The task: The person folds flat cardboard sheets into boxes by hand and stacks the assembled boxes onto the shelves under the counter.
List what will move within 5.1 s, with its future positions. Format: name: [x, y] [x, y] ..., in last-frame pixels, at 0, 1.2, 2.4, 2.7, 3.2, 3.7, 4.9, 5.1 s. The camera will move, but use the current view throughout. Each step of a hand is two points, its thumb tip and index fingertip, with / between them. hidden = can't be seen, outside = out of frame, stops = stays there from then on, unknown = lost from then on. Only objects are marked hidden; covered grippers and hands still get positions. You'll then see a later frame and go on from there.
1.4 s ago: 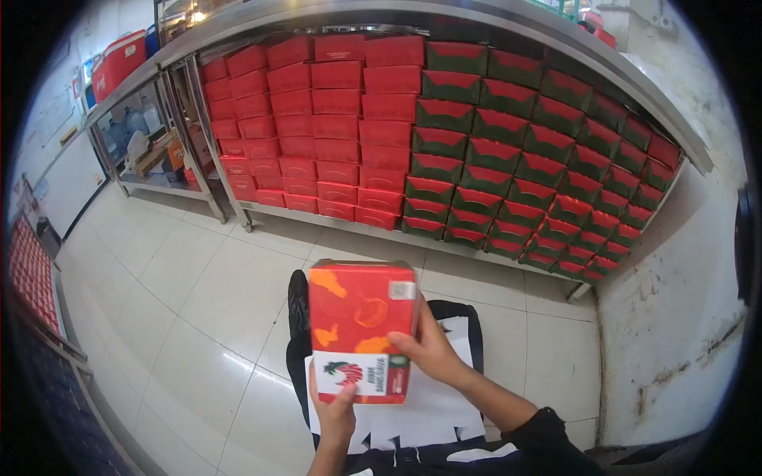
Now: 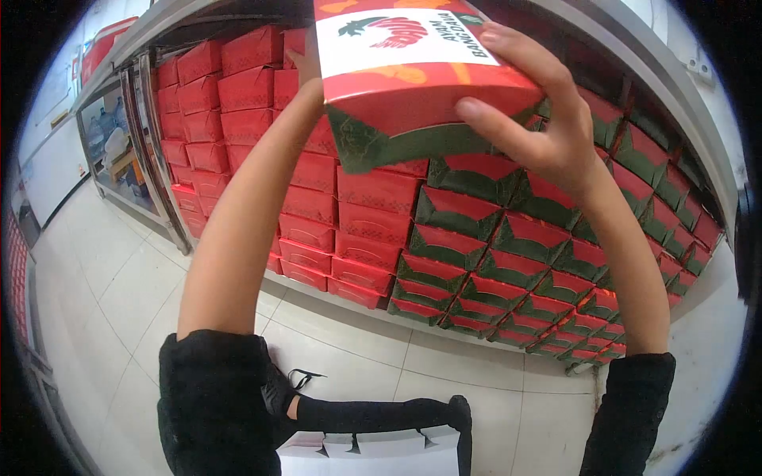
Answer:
red and green cardboard food box: [423, 74] [410, 6] outside outside outside outside hidden hidden
red and green cardboard food box: [371, 461] [371, 461] [357, 475] [338, 464] [289, 413] [315, 407] [341, 404] [342, 387]
left hand: [364, 58]/[343, 20] [364, 3]/outside outside outside outside outside outside outside
right hand: [474, 109]/[494, 39] [501, 69]/[521, 31] outside/[400, 470] outside outside outside outside outside

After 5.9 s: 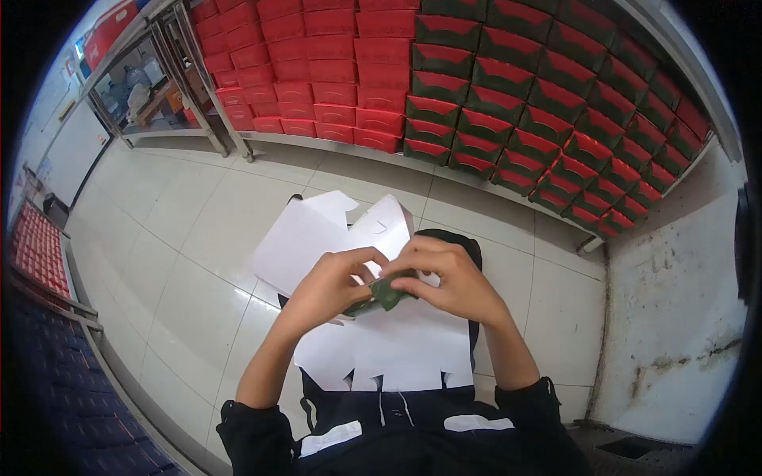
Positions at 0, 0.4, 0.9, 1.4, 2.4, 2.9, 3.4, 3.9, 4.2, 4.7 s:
red and green cardboard food box: [339, 252] [344, 245] [349, 199] [358, 238] [383, 284] [386, 307] [389, 322] [392, 319] [391, 315] [390, 312]
left hand: [375, 286]/[384, 271] [394, 286]/[402, 281] [358, 282]/[345, 256] [325, 279]/[301, 258] [328, 266]/[327, 257] [339, 312]/[332, 287] [349, 360]/[339, 310] [356, 351]/[358, 317] [351, 340]/[356, 315] [373, 356]/[390, 309]
right hand: [401, 284]/[392, 263] [413, 298]/[403, 291] [379, 351]/[381, 313] [394, 272]/[406, 245] [435, 264]/[442, 241] [442, 321]/[447, 278] [417, 364]/[435, 305] [419, 356]/[419, 313] [418, 347]/[414, 321] [426, 349]/[411, 327]

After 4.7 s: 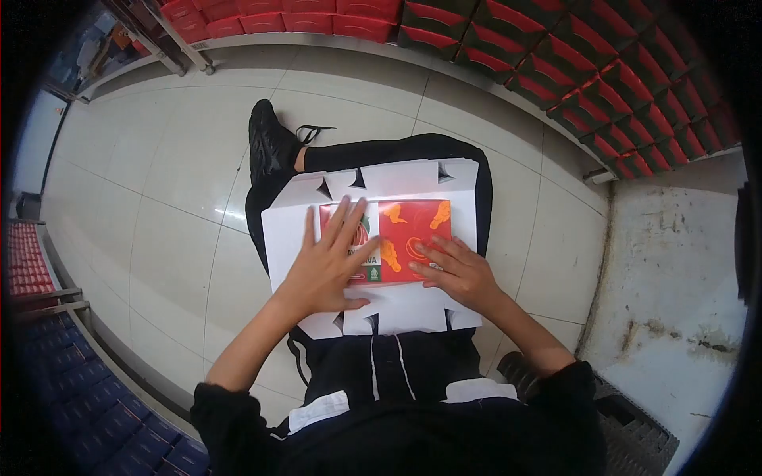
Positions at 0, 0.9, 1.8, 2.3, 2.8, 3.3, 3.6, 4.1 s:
red and green cardboard food box: [385, 242] [416, 259] [288, 200] [272, 246] [277, 208] [342, 220] [344, 226] [328, 208]
left hand: [365, 297]/[385, 240] [381, 320]/[394, 229] [255, 246]/[286, 195] [310, 270]/[323, 208] [232, 246]/[276, 188] [271, 244]/[322, 203] [290, 243]/[346, 196] [257, 240]/[310, 187]
right hand: [428, 287]/[412, 262] [475, 253]/[470, 226] [443, 250]/[446, 195] [382, 236]/[380, 227] [381, 264]/[388, 227] [368, 278]/[368, 267] [398, 264]/[382, 265] [417, 273]/[420, 252]

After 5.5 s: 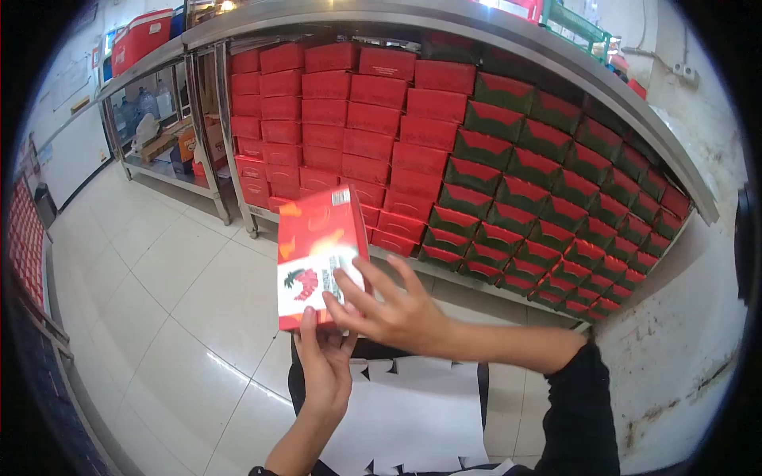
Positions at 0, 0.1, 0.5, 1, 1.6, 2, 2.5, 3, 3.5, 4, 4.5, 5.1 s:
red and green cardboard food box: [323, 257] [318, 208] [391, 109] [395, 99] [387, 68] [373, 48] [381, 43] [405, 42] [405, 42] hidden hidden hidden
red and green cardboard food box: [405, 419] [405, 419] [405, 419] [405, 419] [405, 419] [405, 419] [405, 419] [405, 419] [405, 419] [402, 423] [384, 391] [441, 361]
left hand: [306, 314]/[313, 300] [273, 293]/[301, 263] [330, 66]/[321, 46] [364, 92]/[360, 65] [366, 85]/[360, 61] [367, 79]/[361, 56] [363, 46]/[342, 30] [378, 46]/[351, 34] [418, 370]/[421, 353] [419, 404]/[414, 394] [427, 407]/[421, 389] [438, 428]/[429, 394]
right hand: [356, 309]/[332, 296] [366, 251]/[342, 236] [439, 136]/[436, 108] [435, 114]/[428, 97] [429, 77]/[397, 66] [396, 53]/[380, 38] [392, 67]/[389, 37] [440, 198]/[424, 183] [423, 384]/[430, 355] [453, 413]/[447, 411] [469, 407]/[471, 405] [519, 387]/[523, 356]

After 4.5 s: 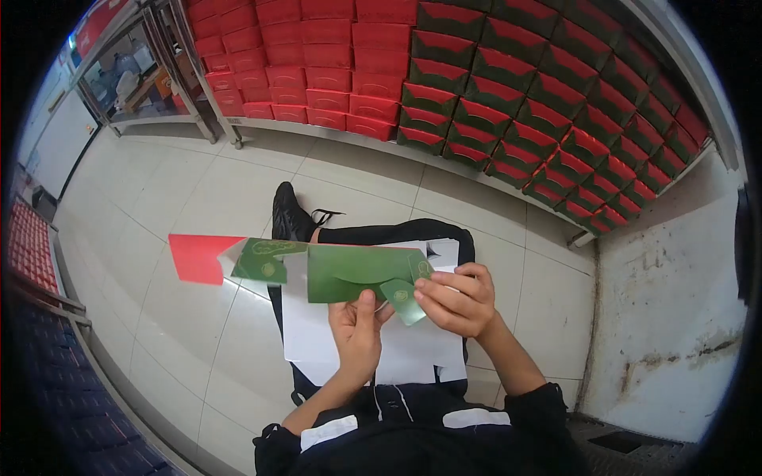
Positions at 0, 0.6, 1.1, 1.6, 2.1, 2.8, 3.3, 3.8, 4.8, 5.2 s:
red and green cardboard food box: [321, 271] [380, 238] [413, 286] [386, 221] [355, 240] [378, 241] [351, 243] [367, 279] [358, 291] [361, 293]
left hand: [368, 293]/[363, 271] [372, 319]/[362, 274] [392, 333]/[370, 282] [361, 309]/[379, 304] [347, 315]/[369, 310] [308, 286]/[226, 247] [344, 302]/[330, 293] [412, 296]/[412, 303] [406, 298]/[403, 291] [406, 305]/[412, 278]
right hand: [422, 299]/[420, 295] [464, 270]/[468, 226] [496, 242]/[510, 221] [434, 287]/[424, 285] [397, 296]/[385, 283] [445, 276]/[450, 242] [448, 231]/[462, 196] [445, 296]/[447, 280] [432, 296]/[434, 289] [434, 294]/[436, 288]

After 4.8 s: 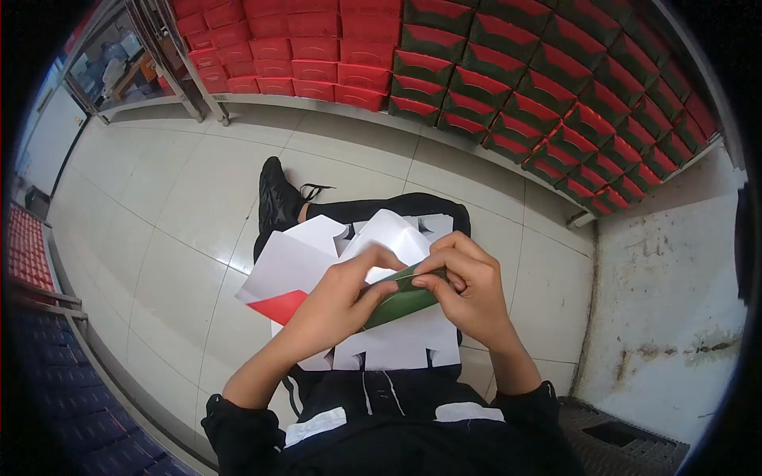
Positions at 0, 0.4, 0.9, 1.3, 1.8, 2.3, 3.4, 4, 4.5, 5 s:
red and green cardboard food box: [345, 271] [348, 273] [342, 271] [357, 198] [323, 187] [330, 182] [373, 283] [377, 297] [382, 292] [386, 290]
left hand: [393, 283]/[390, 274] [393, 290]/[400, 260] [398, 296]/[398, 274] [308, 254]/[306, 215] [308, 233]/[263, 212] [324, 232]/[306, 214] [328, 283]/[315, 255] [329, 332]/[325, 283] [342, 329]/[348, 301] [369, 328]/[389, 267]
right hand: [421, 281]/[424, 274] [425, 278]/[427, 272] [399, 297]/[401, 279] [410, 276]/[393, 218] [390, 235]/[394, 209] [361, 224]/[364, 202] [426, 294]/[431, 265] [404, 340]/[426, 287] [414, 330]/[413, 299] [393, 331]/[384, 288]

